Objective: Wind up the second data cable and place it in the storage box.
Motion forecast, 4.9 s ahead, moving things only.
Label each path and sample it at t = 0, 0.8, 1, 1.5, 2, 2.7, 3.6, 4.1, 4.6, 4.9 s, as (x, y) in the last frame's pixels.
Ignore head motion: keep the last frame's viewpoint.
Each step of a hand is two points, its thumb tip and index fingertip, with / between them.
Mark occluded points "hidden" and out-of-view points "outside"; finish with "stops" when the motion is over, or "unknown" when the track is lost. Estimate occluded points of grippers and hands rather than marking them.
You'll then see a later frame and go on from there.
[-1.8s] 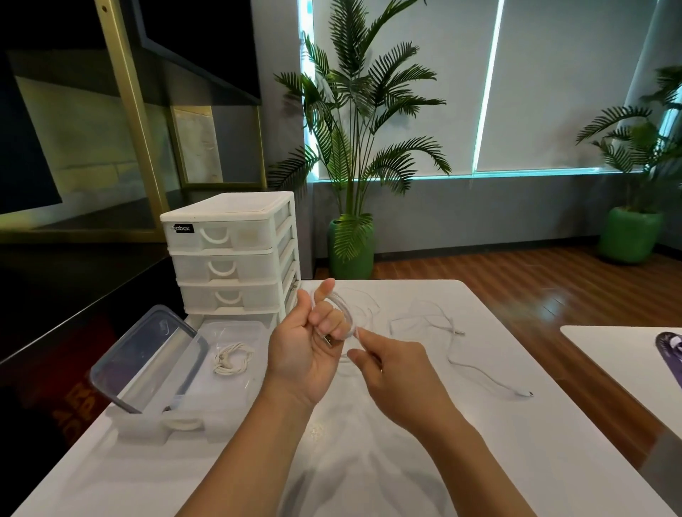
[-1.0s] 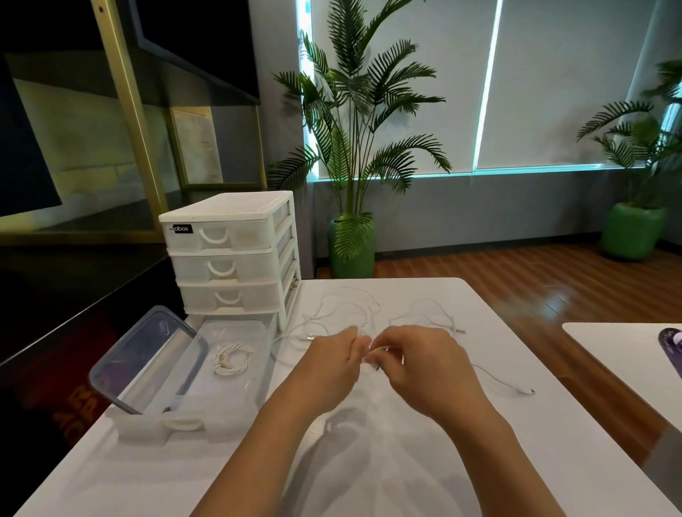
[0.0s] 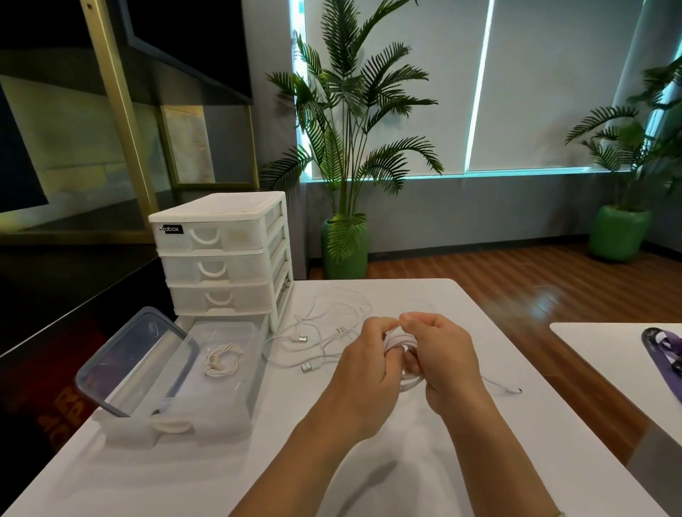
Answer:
white data cable: (402, 359) (366, 346) (359, 335) (367, 344) (368, 353) (402, 366) (377, 359) (364, 356) (365, 346) (361, 354)
left hand: (399, 331)/(402, 311) (357, 312)/(367, 333) (345, 302)/(357, 317) (372, 330)/(375, 326) (365, 333)/(372, 334) (406, 348)/(416, 314) (371, 321)/(369, 327) (357, 329)/(364, 327) (367, 329)/(363, 319) (365, 330)/(360, 327)
right hand: (401, 315)/(394, 317) (366, 329)/(376, 317) (356, 336)/(352, 318) (381, 329)/(376, 347) (381, 313)/(383, 335) (401, 322)/(400, 322) (367, 337)/(407, 285) (365, 340)/(366, 333) (373, 331)/(373, 353) (378, 341)/(380, 351)

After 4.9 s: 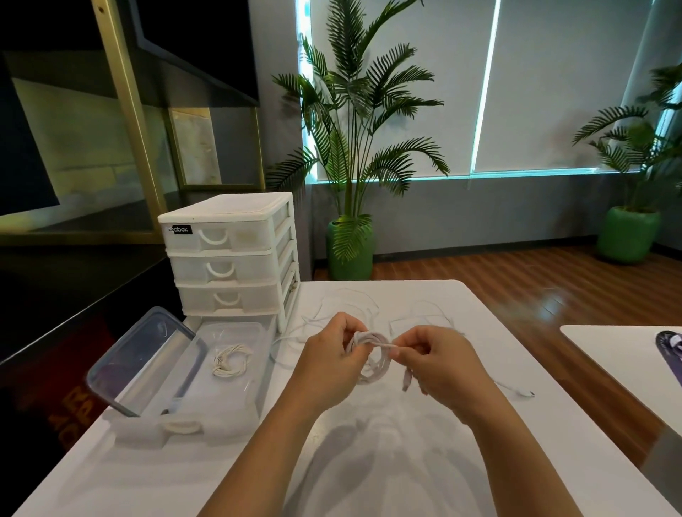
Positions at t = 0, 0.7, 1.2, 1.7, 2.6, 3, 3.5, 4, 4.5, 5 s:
left hand: (374, 331)/(369, 328) (377, 324)/(365, 324) (396, 347)/(381, 327) (393, 356)/(388, 345) (388, 356)/(385, 344) (376, 342)/(377, 336) (369, 355)/(376, 344) (369, 364)/(377, 365) (370, 362)/(378, 362) (372, 352)/(373, 347)
right hand: (387, 342)/(390, 353) (390, 340)/(379, 336) (386, 343)/(384, 331) (387, 337)/(379, 324) (376, 355)/(390, 310) (374, 345)/(378, 339) (365, 365)/(372, 361) (368, 373)/(376, 369) (376, 358)/(376, 371) (381, 357)/(375, 369)

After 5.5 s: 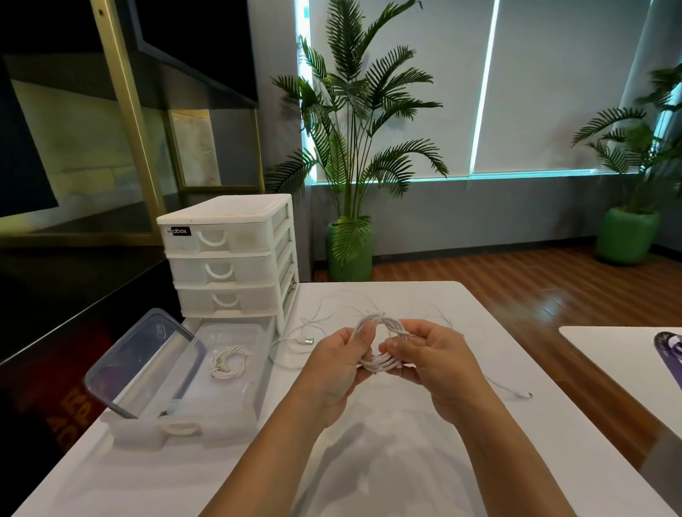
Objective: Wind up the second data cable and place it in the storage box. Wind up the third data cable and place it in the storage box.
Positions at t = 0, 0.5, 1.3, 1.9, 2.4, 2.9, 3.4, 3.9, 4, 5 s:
white data cable: (379, 342) (373, 338) (295, 334) (201, 372) (213, 382) (218, 389) stops
white USB data cable: hidden hidden (333, 357) (333, 357) (333, 357) (333, 357) (333, 357) (348, 350) (348, 350) (380, 346)
left hand: (372, 318)/(382, 336) (364, 309)/(362, 325) (281, 325)/(284, 316) (206, 342)/(204, 350) (214, 364)/(220, 362) (226, 373)/(211, 371) (291, 326)/(292, 325) (308, 360)/(318, 343) (319, 352)/(327, 326) (400, 330)/(401, 323)
right hand: (383, 342)/(381, 331) (376, 329)/(380, 318) (363, 327)/(371, 315) (341, 330)/(345, 321) (337, 337)/(341, 326) (346, 339)/(348, 328) (378, 324)/(375, 314) (410, 335)/(405, 328) (405, 339)/(401, 332) (395, 315)/(398, 300)

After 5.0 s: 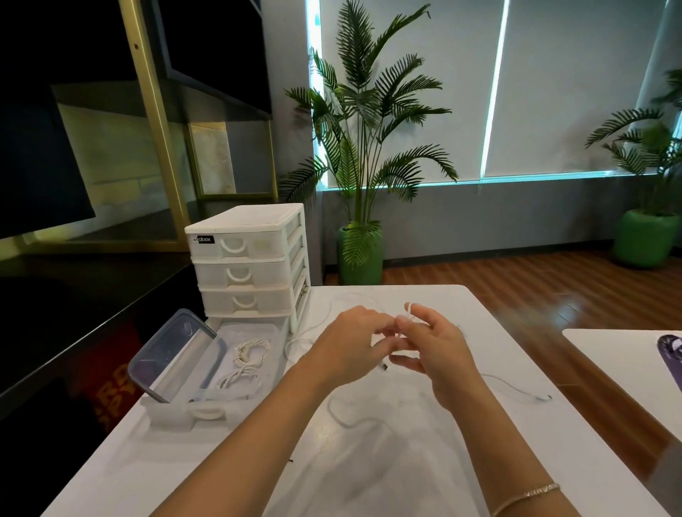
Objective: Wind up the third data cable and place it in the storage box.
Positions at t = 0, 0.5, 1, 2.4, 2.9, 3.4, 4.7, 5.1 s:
white USB data cable: (384, 343) (384, 340) (392, 302) (416, 355) (392, 362) (404, 357) (372, 350) (373, 358)
left hand: (401, 329)/(403, 322) (331, 328)/(337, 323) (331, 288)/(326, 319) (416, 326)/(402, 337) (405, 347)/(395, 347) (358, 321)/(360, 341) (359, 313)/(373, 322) (358, 326)/(381, 329)
right hand: (396, 315)/(400, 302) (415, 313)/(411, 291) (424, 278)/(420, 254) (409, 279)/(411, 279) (387, 321)/(390, 327) (430, 338)/(426, 334) (377, 329)/(375, 366) (377, 364)/(383, 387)

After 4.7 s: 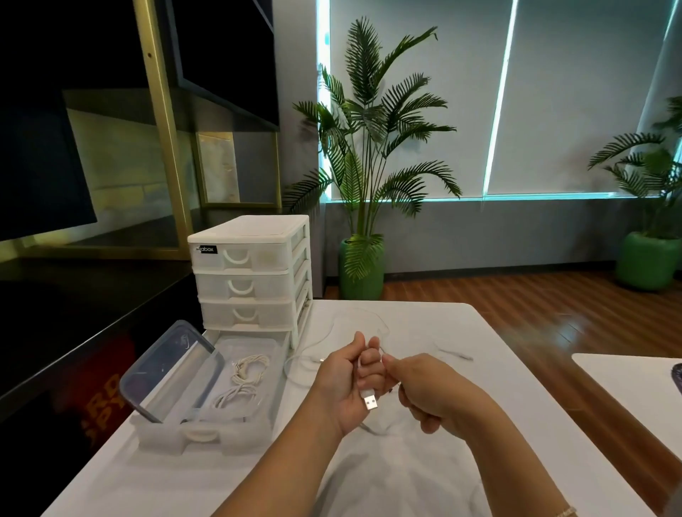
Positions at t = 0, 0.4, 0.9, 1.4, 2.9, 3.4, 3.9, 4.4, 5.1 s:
white USB data cable: (378, 373) (379, 381) (378, 384) (388, 385) (389, 386) (392, 376) (389, 380) (388, 380) (381, 368)
left hand: (365, 333)/(380, 344) (364, 347)/(388, 350) (371, 344)/(392, 345) (376, 348)/(385, 385) (384, 351)/(385, 326) (380, 349)/(390, 382) (368, 340)/(380, 372) (376, 342)/(395, 379) (359, 331)/(376, 361)
right hand: (384, 351)/(381, 391) (383, 388)/(388, 412) (370, 378)/(364, 388) (378, 360)/(387, 364) (371, 390)/(371, 389) (387, 359)/(384, 347) (395, 342)/(380, 370) (403, 337)/(389, 367) (387, 355)/(387, 323)

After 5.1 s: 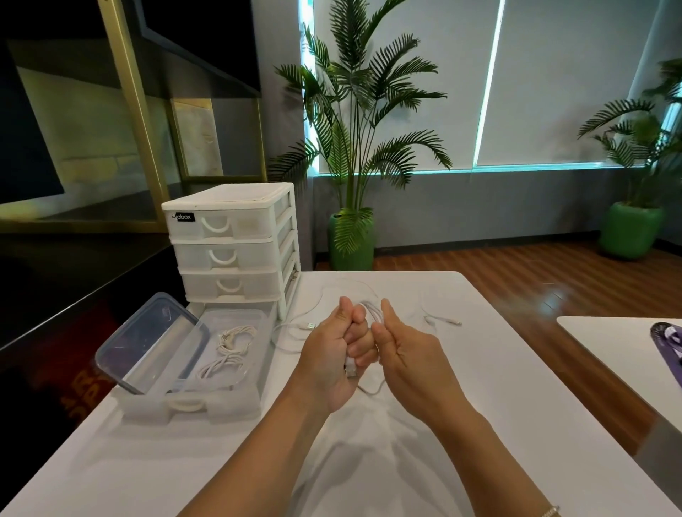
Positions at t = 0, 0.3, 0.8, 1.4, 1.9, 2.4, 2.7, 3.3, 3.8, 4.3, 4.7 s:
white USB data cable: (370, 330) (370, 333) (376, 344) (365, 341) (352, 332) (349, 339) (359, 348) (372, 344) (380, 339) (376, 334) (375, 333)
left hand: (346, 294)/(364, 323) (348, 295)/(367, 325) (368, 309)/(393, 312) (348, 302)/(376, 298) (327, 297)/(355, 289) (343, 295)/(360, 288) (360, 303)/(371, 289) (358, 319)/(365, 346) (355, 301)/(368, 333) (352, 296)/(371, 320) (362, 297)/(382, 316)
right hand: (375, 317)/(375, 286) (376, 320)/(381, 346) (385, 326)/(394, 355) (371, 317)/(377, 351) (366, 335)/(363, 356) (346, 355)/(345, 361) (340, 370)/(347, 373) (371, 317)/(374, 319) (388, 302)/(370, 309) (385, 306)/(366, 318) (388, 305)/(374, 319)

